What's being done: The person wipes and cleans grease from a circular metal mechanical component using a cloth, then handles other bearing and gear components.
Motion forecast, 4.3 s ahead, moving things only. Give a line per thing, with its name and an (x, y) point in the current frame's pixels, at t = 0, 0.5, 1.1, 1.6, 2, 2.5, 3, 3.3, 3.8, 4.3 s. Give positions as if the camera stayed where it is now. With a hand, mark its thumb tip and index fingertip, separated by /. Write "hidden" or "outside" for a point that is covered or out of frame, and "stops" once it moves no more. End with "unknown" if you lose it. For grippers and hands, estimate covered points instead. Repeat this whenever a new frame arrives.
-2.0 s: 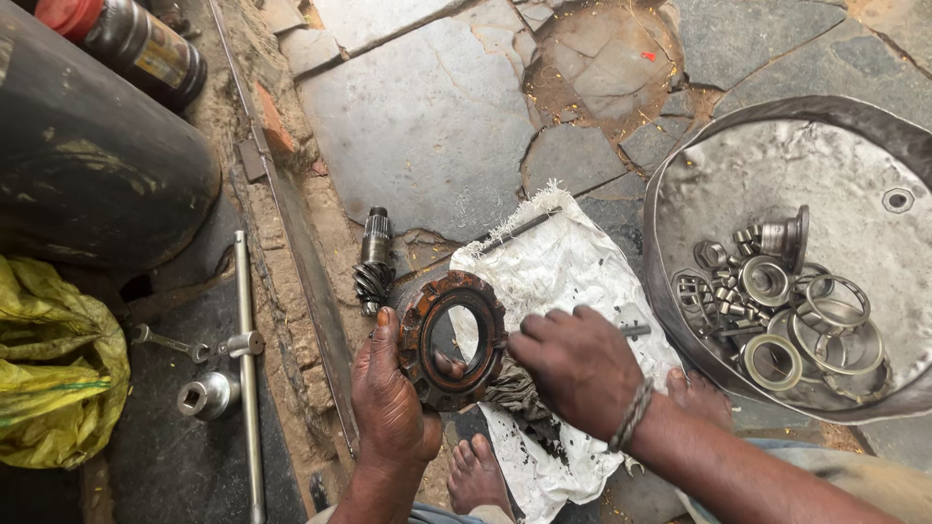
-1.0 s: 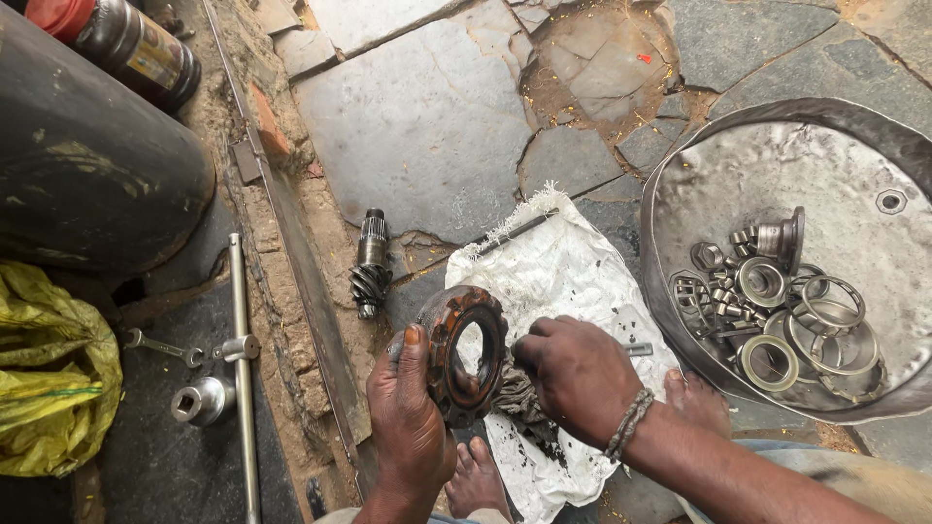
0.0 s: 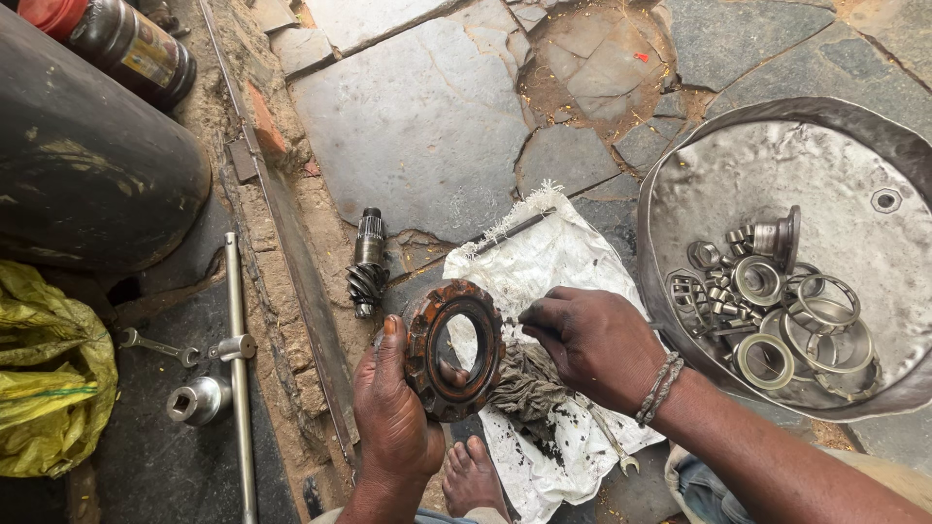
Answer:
thin metal scraper blade: (513, 322) (527, 317) (537, 309) (568, 306) (586, 271) (639, 319) (486, 396) (511, 321) (476, 381) (461, 404)
right hand: (527, 333)/(527, 326) (540, 324)/(534, 317) (540, 313)/(541, 311) (559, 311)/(556, 308) (581, 310)/(552, 303) (542, 337)/(516, 308) (502, 398)/(492, 397) (531, 330)/(519, 323) (499, 379)/(490, 373) (477, 410)/(472, 413)

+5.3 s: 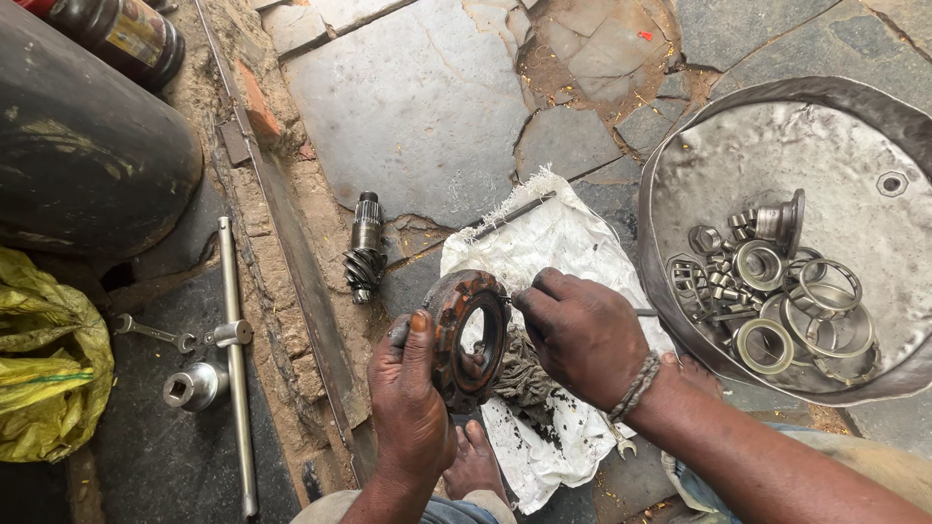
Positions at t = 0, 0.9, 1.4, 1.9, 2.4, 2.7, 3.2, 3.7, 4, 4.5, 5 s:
thin metal scraper blade: (644, 311) (626, 336) (608, 358) (590, 382) (571, 406) (589, 378) (608, 412) (567, 280) (547, 296) (537, 313) (526, 330)
left hand: (417, 319)/(450, 320) (425, 332)/(447, 346) (427, 335)/(449, 349) (418, 330)/(445, 330) (437, 331)/(458, 349) (442, 334)/(462, 352) (432, 331)/(454, 342) (372, 313)/(420, 309) (381, 312)/(426, 318) (409, 324)/(429, 330) (399, 322)/(428, 320)
right hand: (532, 317)/(526, 306) (517, 319)/(516, 318) (503, 347)/(507, 350) (484, 407)/(478, 408) (500, 342)/(490, 344) (510, 304)/(512, 323) (507, 336)/(506, 343) (575, 293)/(565, 272) (566, 305)/(550, 295) (527, 356)/(513, 362) (541, 337)/(541, 334)

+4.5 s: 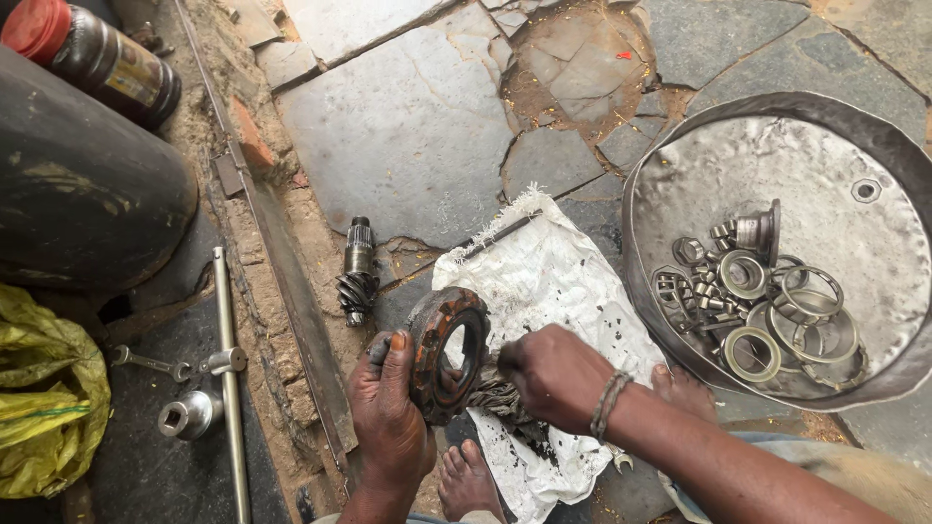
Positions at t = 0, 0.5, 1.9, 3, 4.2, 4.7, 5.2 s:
notched circular metal ring: (447, 354) (447, 356) (438, 346) (441, 359) (436, 375) (415, 349) (419, 330)
thin metal scraper blade: (521, 325) (511, 342) (604, 389) (545, 416) (577, 267) (592, 327) (603, 371)
greasy grey rag: (502, 396) (502, 396) (502, 396) (502, 396) (502, 396) (502, 396) (515, 354)
left hand: (399, 339)/(419, 344) (389, 336)/(417, 334) (381, 323)/(411, 328) (357, 334)/(407, 330) (342, 358)/(433, 309) (326, 361)/(403, 307) (343, 320)/(410, 284)
right hand: (515, 367)/(503, 373) (528, 348)/(528, 344) (531, 366)/(549, 384) (526, 317)/(511, 327) (562, 274)/(567, 278) (590, 377)/(609, 355) (541, 332)/(537, 339)

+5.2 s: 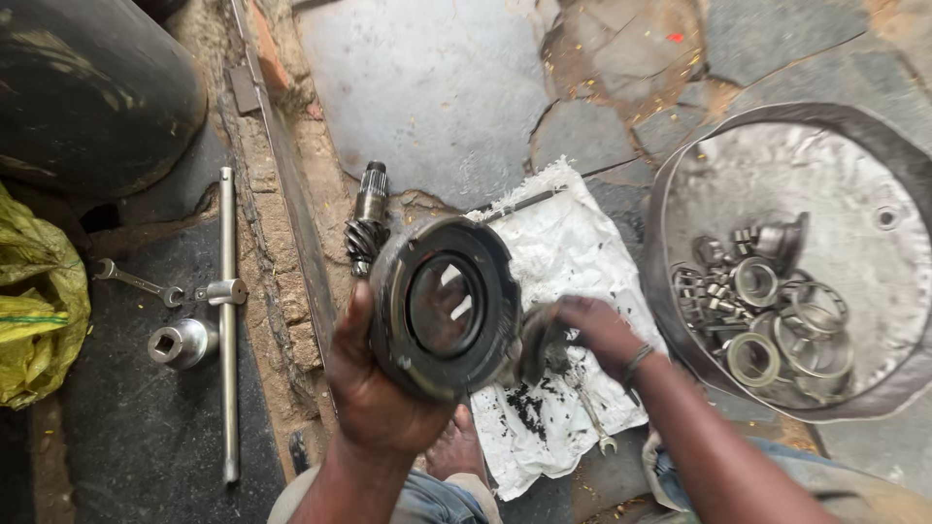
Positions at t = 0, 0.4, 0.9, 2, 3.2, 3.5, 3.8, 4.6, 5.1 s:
notched circular metal ring: (446, 309) (428, 271) (414, 308) (401, 307) (383, 469) (437, 445) (426, 379) (426, 429) (424, 417)
thin metal scraper blade: (630, 370) (628, 398) stops
greasy grey rag: (540, 341) (727, 174) (555, 321) (599, 232) outside outside (389, 523) (410, 506) (480, 455)
left hand: (351, 286)/(439, 249) (357, 248)/(415, 220) (323, 291)/(400, 250) (296, 287)/(382, 244) (223, 436)/(354, 381) (283, 433)/(421, 380) (311, 393)/(436, 362) (323, 403)/(435, 347) (348, 407)/(431, 347)
right hand: (551, 308)/(544, 314) (720, 218)/(713, 190) (578, 332)/(584, 295) (637, 227)/(638, 210) (529, 517)/(490, 472) outside (430, 431)/(426, 403) (452, 473)/(402, 420) (483, 380)/(493, 369)

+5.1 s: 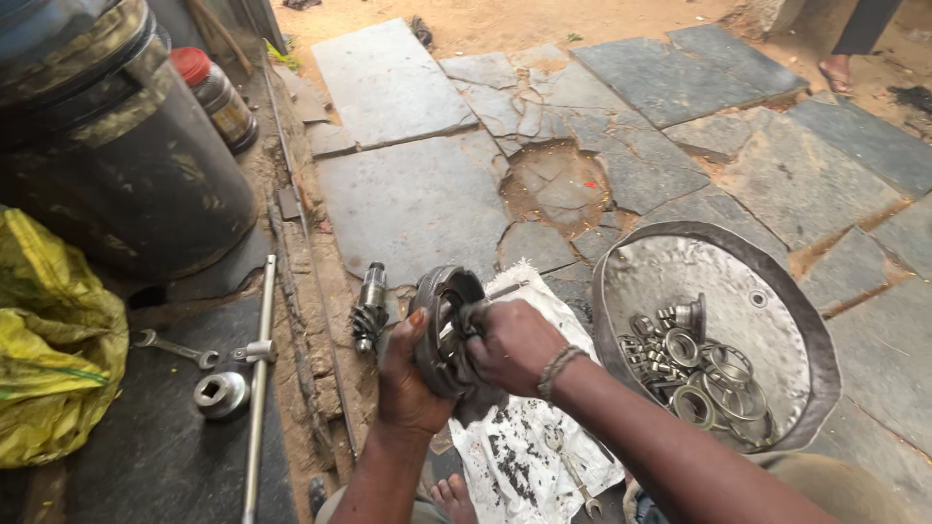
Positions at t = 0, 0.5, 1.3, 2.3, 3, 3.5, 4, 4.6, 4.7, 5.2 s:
notched circular metal ring: (449, 330) (464, 330) (458, 328) (459, 335) (446, 324) (467, 331) (451, 325) (448, 325) (455, 335) (469, 343)
greasy grey rag: (478, 371) (599, 382) (489, 322) (497, 314) (584, 396) (524, 300) (483, 300) (500, 363) (504, 372) (502, 429)
left hand: (413, 314)/(450, 297) (383, 306)/(452, 286) (420, 316)/(468, 290) (414, 320)/(469, 303) (379, 308)/(439, 279) (408, 308)/(476, 288) (420, 309)/(459, 299) (384, 304)/(447, 283) (399, 315)/(459, 290) (435, 334)/(478, 302)
right hand: (474, 334)/(478, 337) (625, 321)/(614, 309) (490, 344)/(494, 325) (507, 353)/(500, 320) (638, 327)/(641, 292) (523, 307)/(532, 287) (489, 331)/(485, 296) (515, 336)/(502, 307) (521, 334)/(500, 296) (500, 405)/(503, 407)

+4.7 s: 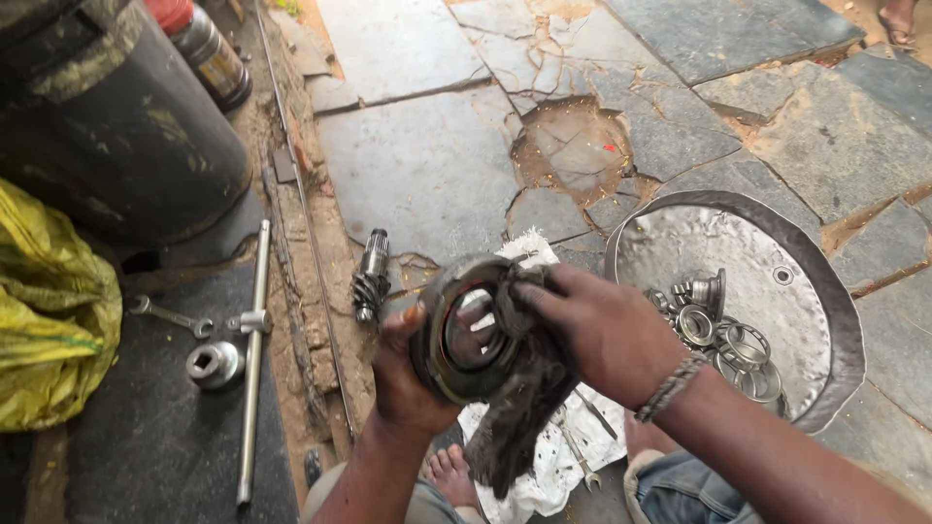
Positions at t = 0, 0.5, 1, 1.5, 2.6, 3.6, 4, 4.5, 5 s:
notched circular metal ring: (472, 329) (486, 339) (475, 325) (500, 351) (496, 352) (480, 323) (483, 343) (473, 355) (506, 360)
greasy grey rag: (524, 371) (519, 426) (521, 417) (549, 374) (533, 384) (492, 392) (513, 404) (502, 393) (522, 397)
left hand: (410, 307)/(477, 278) (449, 330)/(498, 292) (461, 342)/(486, 294) (436, 311)/(513, 315) (449, 312)/(508, 322) (434, 319)/(478, 318) (445, 318)/(484, 319) (471, 316)/(482, 322) (512, 329)/(493, 307)
right hand: (545, 329)/(523, 287) (517, 401)/(520, 402) (531, 361)/(492, 364) (549, 353)/(553, 327) (528, 359)/(514, 344) (487, 371)/(467, 360) (517, 404)/(493, 393) (505, 377)/(497, 360) (522, 303)/(520, 304)

